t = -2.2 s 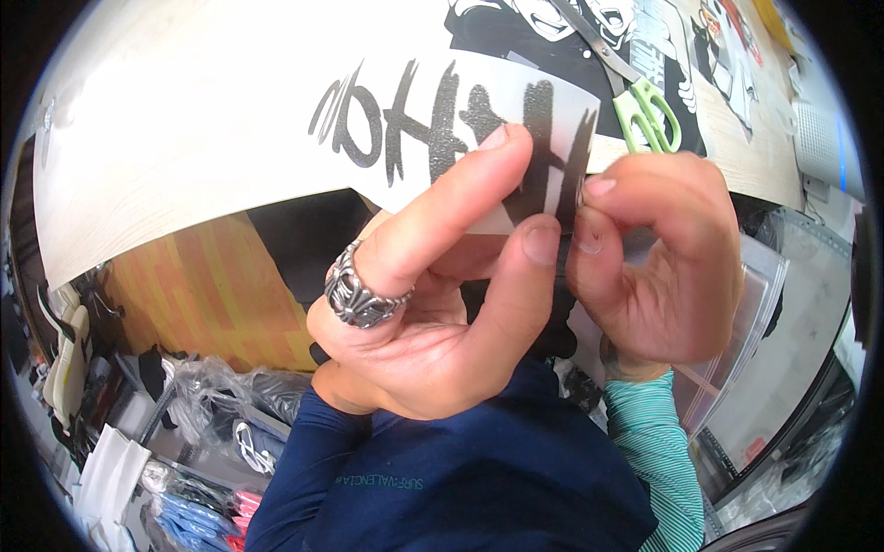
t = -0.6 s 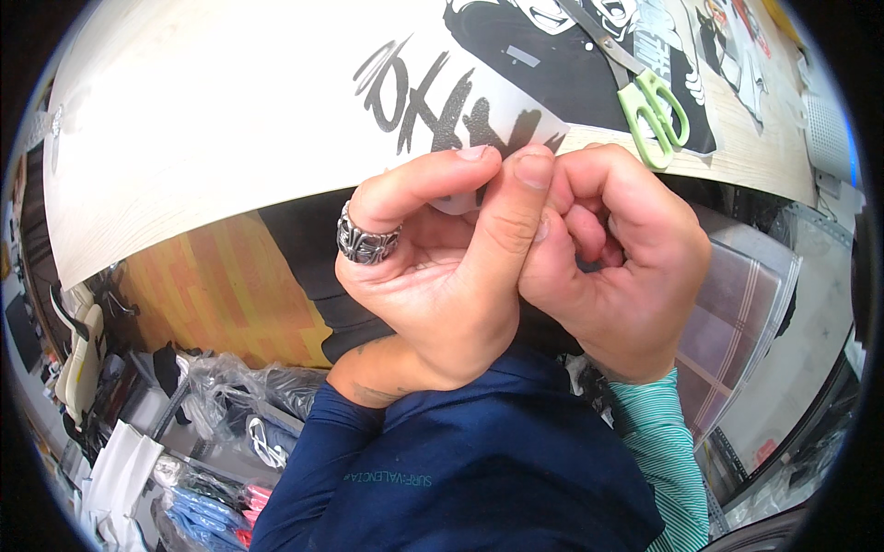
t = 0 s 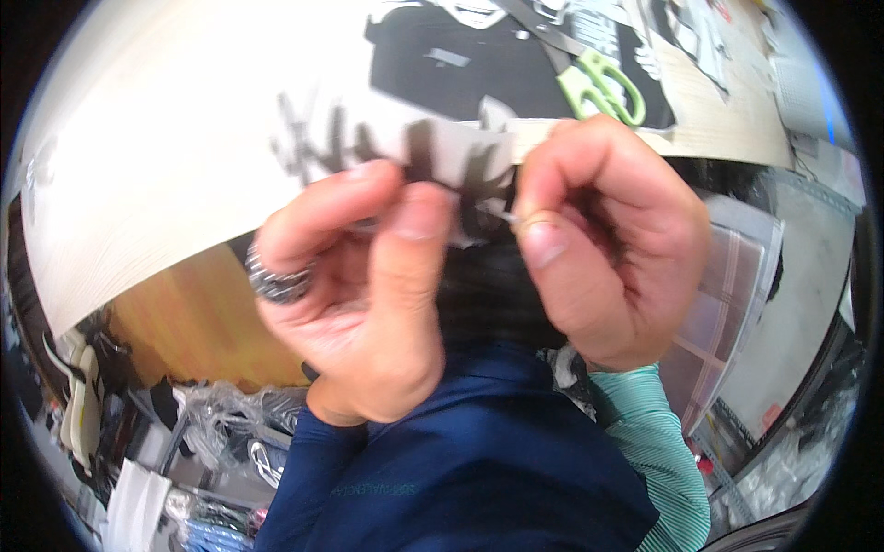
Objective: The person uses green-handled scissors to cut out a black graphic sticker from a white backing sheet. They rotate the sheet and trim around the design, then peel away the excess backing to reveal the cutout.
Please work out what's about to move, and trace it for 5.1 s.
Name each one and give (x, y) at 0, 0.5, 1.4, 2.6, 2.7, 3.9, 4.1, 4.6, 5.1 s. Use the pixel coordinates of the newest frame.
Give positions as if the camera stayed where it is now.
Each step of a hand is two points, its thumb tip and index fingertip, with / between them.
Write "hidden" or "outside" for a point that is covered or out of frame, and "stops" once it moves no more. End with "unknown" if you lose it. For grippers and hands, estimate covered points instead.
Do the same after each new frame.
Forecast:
translucent sticker sheet with black lettering: (407, 155) (421, 181) (397, 190) (293, 178) (287, 179) (322, 134) (326, 132) (349, 121) (330, 115)
green-handled scissors: (569, 52) (569, 52) (569, 52) (589, 64) (594, 61) (624, 239) (627, 234) (622, 231) (612, 88)
left hand: (390, 226)/(352, 170) (371, 246)/(357, 139) (421, 279)/(436, 244) (380, 266)/(366, 223) (375, 264)/(360, 222) (323, 210)/(337, 165) (346, 199)/(348, 162) (390, 184)/(377, 146) (342, 187)/(350, 153)
right hand: (525, 230)/(532, 215) (516, 228)/(529, 187) (515, 233)/(521, 157) (625, 120)/(624, 103) (626, 119)/(624, 102) (645, 316)/(697, 244) (656, 308)/(705, 247) (664, 281)/(711, 236) (651, 146)/(658, 124)

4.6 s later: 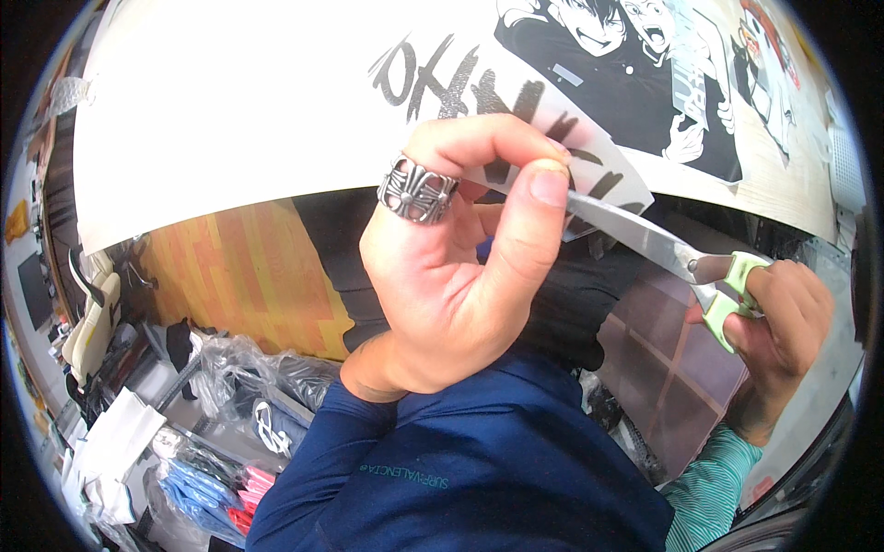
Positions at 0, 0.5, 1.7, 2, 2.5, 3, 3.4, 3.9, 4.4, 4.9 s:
translucent sticker sheet with black lettering: (514, 108) (495, 97) (572, 139) (556, 136) (552, 165) (585, 229) (608, 231) (583, 214) (620, 231) (616, 230)
green-handled scissors: (688, 265) (693, 135) (648, 93) stops
left hand: (541, 173)/(530, 137) (494, 163)/(504, 136) (579, 256)/(574, 249) (589, 240)/(591, 210) (522, 281)/(564, 187) (523, 401)/(571, 270) (576, 313)/(454, 59) (567, 262)/(483, 83) (579, 301)/(535, 99) (537, 242)/(499, 89)
right hand: (712, 318)/(758, 287) (718, 196)/(726, 177) (665, 226)/(681, 220) (766, 19)/(769, 20) (773, 42)/(766, 25) (578, 342)/(609, 257) (605, 295)/(653, 262) (618, 276)/(608, 199) (625, 267)/(599, 226) (675, 238)/(631, 185)

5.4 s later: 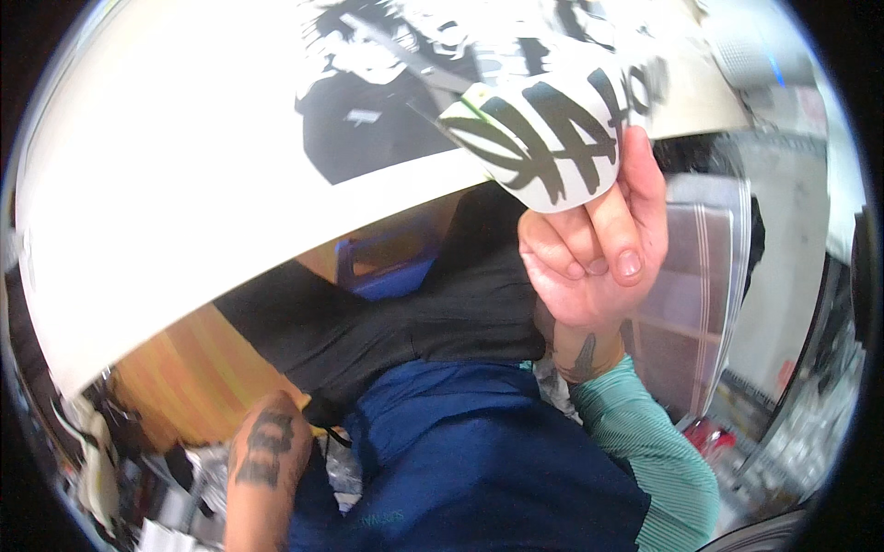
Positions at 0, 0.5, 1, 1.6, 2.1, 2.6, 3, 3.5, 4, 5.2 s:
translucent sticker sheet with black lettering: (559, 135) (609, 139) (631, 214) (397, 171) (387, 171) (387, 171) (397, 173) (390, 255) (376, 286) (325, 312)
left hand: (218, 301)/(129, 187) (273, 412)/(182, 323) (295, 468)/(255, 423) (304, 467)/(293, 436) (305, 480)/(303, 460) (409, 464)/(405, 470) (425, 278)/(426, 280) (329, 248)/(372, 227) (278, 280)/(335, 243) (306, 312)/(328, 257)
right hand: (652, 133)/(599, 101) (640, 145)/(635, 193) (531, 173)/(537, 129) (360, 274)/(429, 146) (445, 253)/(467, 184) (543, 156)/(549, 134) (506, 97)/(514, 101) (505, 224)/(498, 216) (487, 277)/(484, 262) (477, 262)/(494, 257)

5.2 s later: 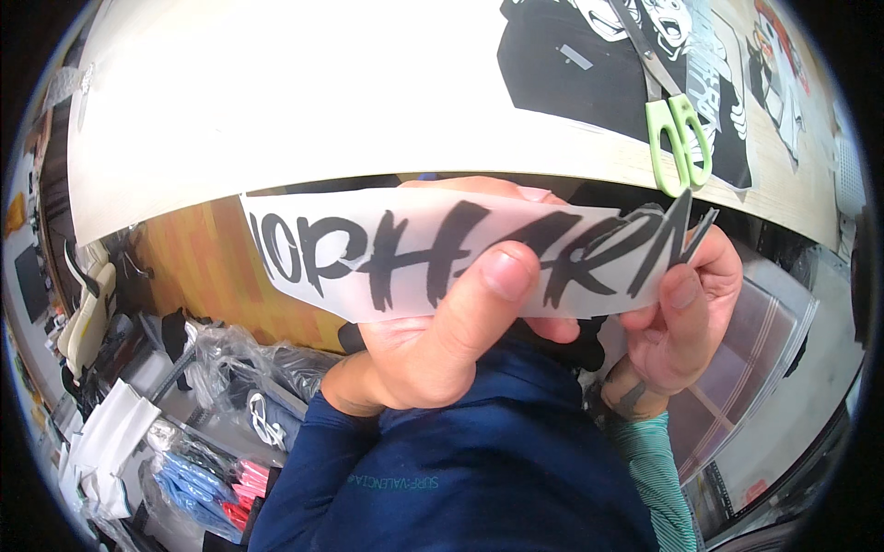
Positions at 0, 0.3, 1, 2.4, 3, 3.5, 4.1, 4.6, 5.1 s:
translucent sticker sheet with black lettering: (456, 251) (463, 259) (465, 239) (432, 196) (377, 175) (486, 210) (501, 229) (497, 237) (443, 238)
green-handled scissors: (660, 83) (660, 83) (660, 83) (660, 83) (685, 226) (652, 366) (656, 365) (656, 366) (649, 360)
left hand: (509, 257)/(515, 191) (512, 268)/(488, 156) (499, 232)/(506, 159) (460, 230)/(445, 156) (310, 180)/(291, 146) (449, 372)/(320, 116) (499, 352)/(280, 165) (464, 374)/(294, 146) (450, 360)/(233, 129)
right hand: (667, 271)/(669, 271) (678, 279)/(673, 276) (684, 256)/(661, 251) (684, 158)/(699, 146) (659, 319)/(678, 278) (660, 413)/(707, 352) (667, 417)/(709, 352) (683, 411)/(707, 356) (681, 406)/(718, 360)

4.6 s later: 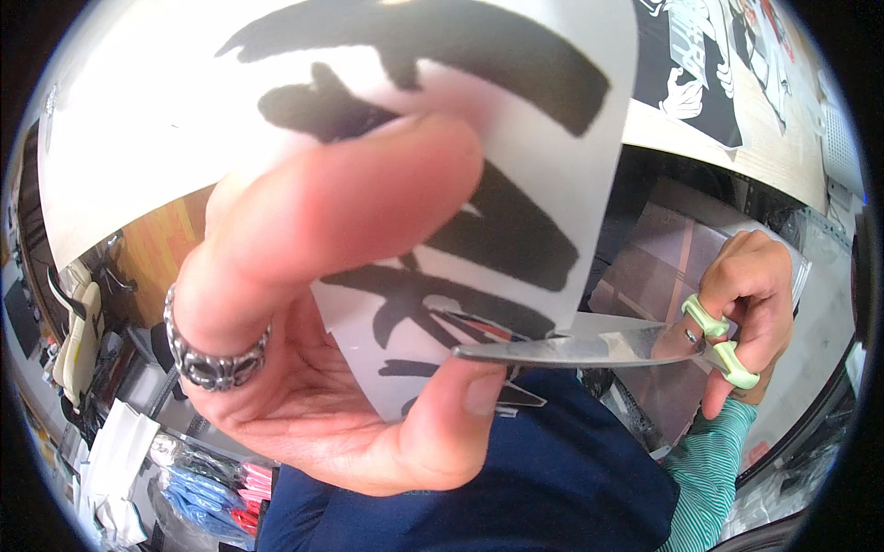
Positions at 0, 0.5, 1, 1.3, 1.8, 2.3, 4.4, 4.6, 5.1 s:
translucent sticker sheet with black lettering: (477, 207) (440, 211) (432, 216) (417, 236) (414, 256) (495, 256) (421, 292) (446, 265) (437, 254)
green-handled scissors: (663, 339) (657, 334) (661, 337) (660, 342) (677, 358) (672, 359) (652, 365) (657, 349) (659, 346)
left hand: (450, 373)/(218, 114) (424, 371)/(148, 107) (447, 351)/(172, 96) (446, 359)/(154, 136) (427, 390)/(95, 232) (461, 376)/(196, 148) (463, 441)/(267, 294) (480, 427)/(359, 284) (471, 385)/(345, 185)
right hand: (690, 385)/(712, 325) (688, 380)/(723, 329) (693, 375)/(728, 330) (695, 399)/(714, 323) (694, 383)/(733, 326) (697, 404)/(716, 336) (686, 386)/(736, 334) (687, 375)/(735, 324) (692, 376)/(733, 323)

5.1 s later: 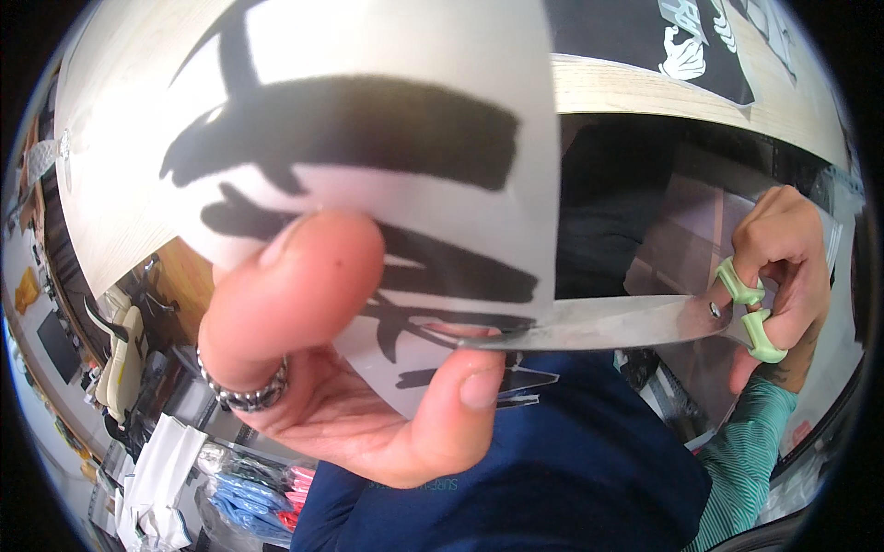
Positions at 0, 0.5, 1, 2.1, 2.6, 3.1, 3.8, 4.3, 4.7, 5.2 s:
translucent sticker sheet with black lettering: (414, 237) (448, 228) (414, 180) (436, 211) (366, 177) (345, 185) (329, 175) (305, 187) (324, 186) (350, 212)
green-handled scissors: (680, 317) (682, 302) (727, 218) (689, 312) (664, 189) (515, 226) (500, 228) (501, 277) (511, 286) (515, 268)
left hand: (479, 364)/(298, 189) (480, 340)/(386, 181) (477, 364)/(325, 225) (419, 264)/(322, 69) (380, 265)/(234, 117) (350, 265)/(229, 102) (349, 319)/(223, 115) (309, 337)/(195, 155) (351, 296)/(220, 149) (388, 298)/(267, 119)
right hand: (724, 349)/(762, 290) (722, 344)/(757, 281) (721, 310)/(757, 244) (703, 349)/(723, 298) (638, 356)/(668, 272) (517, 327)/(533, 286) (534, 320)/(573, 289) (543, 336)/(577, 300) (540, 346)/(585, 301) (539, 366)/(586, 312)

